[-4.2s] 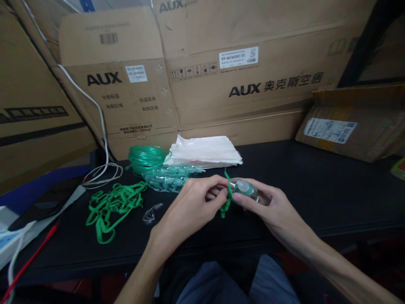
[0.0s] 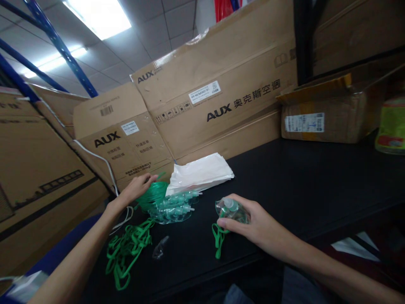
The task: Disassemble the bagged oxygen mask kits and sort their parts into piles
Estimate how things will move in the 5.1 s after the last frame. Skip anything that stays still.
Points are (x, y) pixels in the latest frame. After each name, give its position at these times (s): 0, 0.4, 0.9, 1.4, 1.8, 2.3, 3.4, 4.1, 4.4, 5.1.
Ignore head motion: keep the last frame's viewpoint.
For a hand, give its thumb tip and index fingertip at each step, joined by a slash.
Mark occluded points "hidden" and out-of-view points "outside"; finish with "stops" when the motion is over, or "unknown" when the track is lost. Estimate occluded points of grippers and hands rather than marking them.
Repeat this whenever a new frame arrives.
clear oxygen mask with green strap: (231, 211) (231, 211) (231, 212) (231, 212) (231, 211) (232, 209) (248, 217) (239, 241) (250, 226) (231, 197)
coil of green tubing: (152, 185) (153, 188) (152, 185) (145, 178) (152, 187) (131, 159) (212, 234) (212, 228) (217, 229) (220, 231)
left hand: (158, 177)/(155, 184) (163, 189)/(158, 189) (160, 184)/(154, 186) (149, 173)/(146, 179) (156, 190)/(152, 187) (126, 152)/(126, 161) (192, 291)/(193, 249) (213, 249)/(216, 247) (218, 252)/(222, 252) (216, 253)/(223, 255)
right hand: (216, 221)/(220, 217) (216, 222)/(220, 216) (216, 222)/(219, 216) (216, 222)/(218, 216) (216, 222)/(219, 216) (217, 219)/(221, 215) (242, 235)/(236, 221) (232, 251)/(232, 245) (244, 245)/(232, 226) (217, 213)/(218, 197)

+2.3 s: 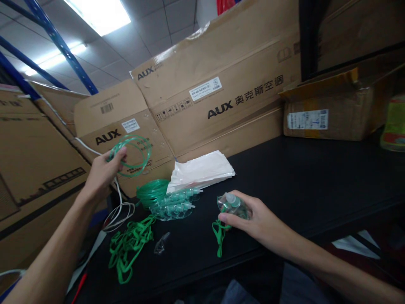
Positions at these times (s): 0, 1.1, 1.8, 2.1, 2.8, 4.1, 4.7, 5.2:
clear oxygen mask with green strap: (233, 206) (249, 214) (239, 238) (251, 224) (231, 194) (224, 224) stops
coil of green tubing: (132, 156) (213, 231) (213, 225) (217, 226) (220, 229) (217, 234) stops
left hand: (126, 150)/(127, 159) (193, 285)/(194, 245) (214, 246)/(216, 243) (218, 249)/(223, 249) (216, 249)/(223, 251) (203, 226)/(206, 222) (205, 227)/(210, 224) (206, 225)/(210, 224)
right hand: (218, 216)/(222, 212) (242, 232)/(236, 218) (232, 248)/(232, 242) (244, 242)/(233, 223) (217, 211)/(219, 194) (211, 223)/(216, 230) stops

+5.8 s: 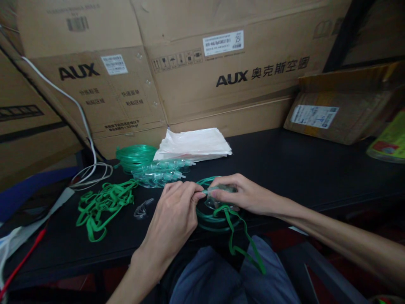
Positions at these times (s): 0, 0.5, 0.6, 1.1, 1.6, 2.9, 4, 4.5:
clear oxygen mask with green strap: (220, 197) (221, 196) (221, 194) (226, 196) (229, 208) (250, 162) (231, 160) (232, 161)
coil of green tubing: (212, 204) (213, 205) (213, 205) (210, 203) (210, 203) (230, 191) (232, 198) (235, 198)
left hand: (198, 194)/(202, 199) (201, 195)/(205, 202) (201, 198)/(205, 201) (202, 210)/(204, 210) (215, 239)/(215, 215) (227, 185)/(230, 172) (239, 180)/(234, 170) (234, 177)/(232, 178)
right hand: (207, 193)/(207, 201) (207, 196)/(209, 202) (208, 201)/(206, 199) (225, 209)/(214, 193) (230, 171)/(227, 173) (245, 180)/(235, 184) (233, 170)/(225, 168) (237, 168)/(228, 165)

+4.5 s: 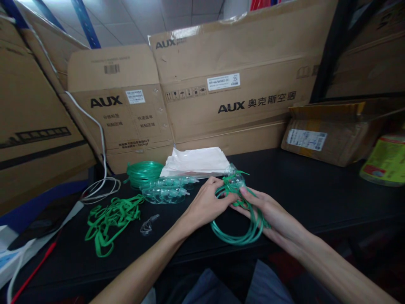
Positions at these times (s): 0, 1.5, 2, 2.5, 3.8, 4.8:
clear oxygen mask with green strap: (234, 181) (251, 170) (250, 170) (250, 169) (257, 177) (246, 179)
coil of green tubing: (237, 216) (252, 203) (253, 204) (253, 204) (254, 213) (250, 217)
white and clear packaging pouch: (196, 161) (196, 159) (196, 159) (197, 156) (224, 171) (237, 161)
left hand: (236, 195)/(234, 197) (229, 165)/(223, 161) (226, 164)/(221, 160) (214, 149)/(215, 150) (233, 180)/(235, 176) (245, 190)/(252, 178)
right hand: (238, 187)/(230, 184) (254, 179)/(249, 182) (255, 180)/(249, 182) (255, 180)/(250, 183) (261, 189)/(252, 187) (249, 191)/(244, 187)

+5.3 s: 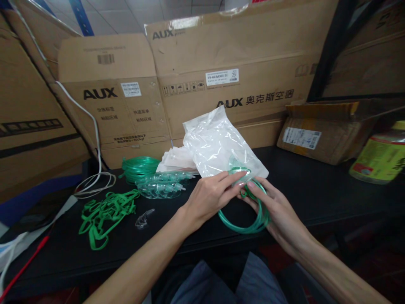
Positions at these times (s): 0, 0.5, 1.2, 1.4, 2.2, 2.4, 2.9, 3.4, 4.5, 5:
clear oxygen mask with green strap: (239, 171) (233, 167) (225, 169) (221, 172) (212, 173) (208, 178) (207, 174) (204, 166) (245, 153) (240, 160)
coil of green tubing: (244, 205) (238, 197) (235, 196) (232, 198) (224, 199) (221, 207) (225, 196) (217, 180) (255, 157) (248, 165)
white and clear packaging pouch: (221, 149) (223, 150) (208, 154) (208, 160) (209, 159) (207, 173) (202, 165) (213, 165) (266, 161) (254, 166)
left hand: (241, 187)/(246, 173) (241, 190)/(248, 181) (237, 182)/(240, 175) (233, 179)/(234, 169) (243, 188)/(245, 180) (236, 181)/(239, 175) (238, 181)/(240, 175) (245, 188)/(247, 180) (267, 219)/(262, 212) (263, 217)/(247, 216)
right hand: (247, 181)/(243, 173) (245, 176)/(241, 171) (239, 179)/(236, 168) (238, 182)/(234, 168) (232, 184)/(230, 177) (229, 195)/(224, 187) (233, 196)/(230, 179) (229, 189)/(226, 182) (264, 158)/(267, 155) (298, 185)/(291, 185)

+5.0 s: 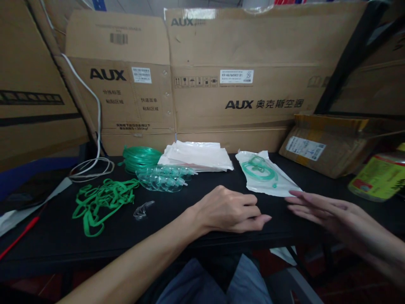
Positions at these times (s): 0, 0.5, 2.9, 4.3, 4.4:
left hand: (269, 220)/(251, 218) (266, 216)/(248, 215) (203, 261)/(217, 235) (158, 182)/(162, 177) (158, 182)/(162, 177)
right hand: (304, 192)/(296, 192) (254, 179)/(259, 164) (207, 255)/(201, 245) (171, 191)/(170, 181) (171, 191)/(170, 181)

